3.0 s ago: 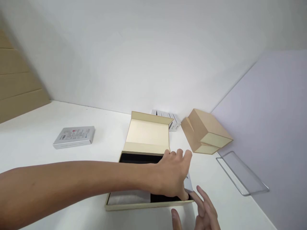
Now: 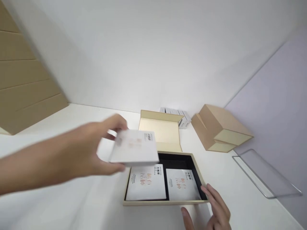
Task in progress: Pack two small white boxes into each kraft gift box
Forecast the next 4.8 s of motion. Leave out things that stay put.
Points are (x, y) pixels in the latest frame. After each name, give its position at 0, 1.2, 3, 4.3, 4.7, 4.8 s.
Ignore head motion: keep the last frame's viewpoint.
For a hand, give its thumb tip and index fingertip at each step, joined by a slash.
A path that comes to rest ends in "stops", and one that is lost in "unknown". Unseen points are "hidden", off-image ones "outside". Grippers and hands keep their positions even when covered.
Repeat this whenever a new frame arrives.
kraft gift box: (162, 165) (159, 164) (152, 181) (63, 131) stops
small white box: (135, 148) (152, 185) hidden hidden hidden hidden
small white box: hidden hidden (156, 118) (161, 115) (158, 121) (155, 128)
small white box: hidden hidden (162, 118) (167, 115) (163, 120) (161, 126)
small white box: hidden hidden (167, 119) (173, 115) (168, 119) (166, 126)
small white box: hidden hidden (172, 120) (177, 116) (173, 119) (172, 125)
left hand: (126, 162)/(124, 135) (146, 213)/(160, 181) (101, 217)/(123, 161) unknown
right hand: (187, 200)/(211, 193) (173, 210)/(176, 194) unknown

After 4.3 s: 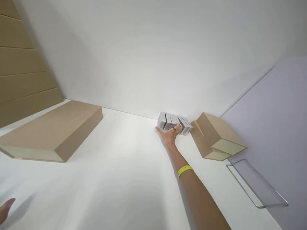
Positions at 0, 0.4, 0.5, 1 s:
small white box: (162, 120) (159, 125) (157, 133) (153, 166)
small white box: (167, 121) (164, 125) (163, 132) (158, 158)
small white box: (173, 121) (169, 125) (168, 132) (161, 153)
small white box: (177, 122) (174, 125) (173, 132) (164, 148)
right hand: (161, 125)/(174, 121) (162, 131)/(175, 122) (163, 140)/(177, 126) (162, 170)/(160, 146)

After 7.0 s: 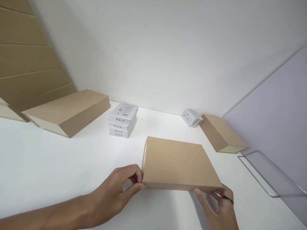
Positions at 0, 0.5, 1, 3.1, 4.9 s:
kraft gift box: (178, 165) (178, 170) (181, 158) hidden (175, 153)
small white box: (121, 125) (121, 125) (121, 125) (174, 143) (159, 152)
left hand: (141, 179)/(133, 186) (143, 185)/(133, 191) (121, 129)/(107, 116) (181, 159)/(180, 131) (173, 189)/(168, 161)
right hand: (199, 183)/(212, 182) (200, 186)/(208, 185) (249, 209)/(214, 183) unknown

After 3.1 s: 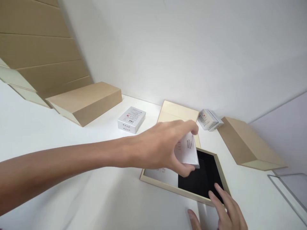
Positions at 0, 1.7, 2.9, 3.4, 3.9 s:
small white box: (187, 149) (167, 155) (164, 168) (163, 175) (163, 175)
small white box: (132, 117) (132, 117) (132, 117) (131, 116) (201, 173)
left hand: (194, 170)/(195, 135) (180, 201)/(177, 166) (179, 207)/(184, 175) (136, 125)/(121, 112) (207, 197)/(218, 154)

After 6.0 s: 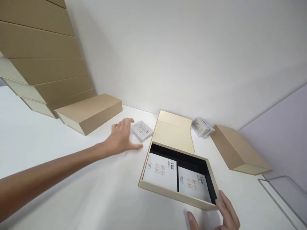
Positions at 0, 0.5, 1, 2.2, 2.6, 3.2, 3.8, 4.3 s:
small white box: (161, 171) (161, 171) (161, 171) (161, 171) (161, 171) (161, 171) (163, 174) (168, 174)
small white box: (142, 130) (143, 129) (138, 130) (137, 140) (146, 148) (198, 180) (191, 179) (191, 181)
left hand: (142, 141)/(134, 123) (143, 138)/(143, 129) (140, 139)/(133, 122) (141, 149)/(138, 130) (145, 156)/(145, 136) unknown

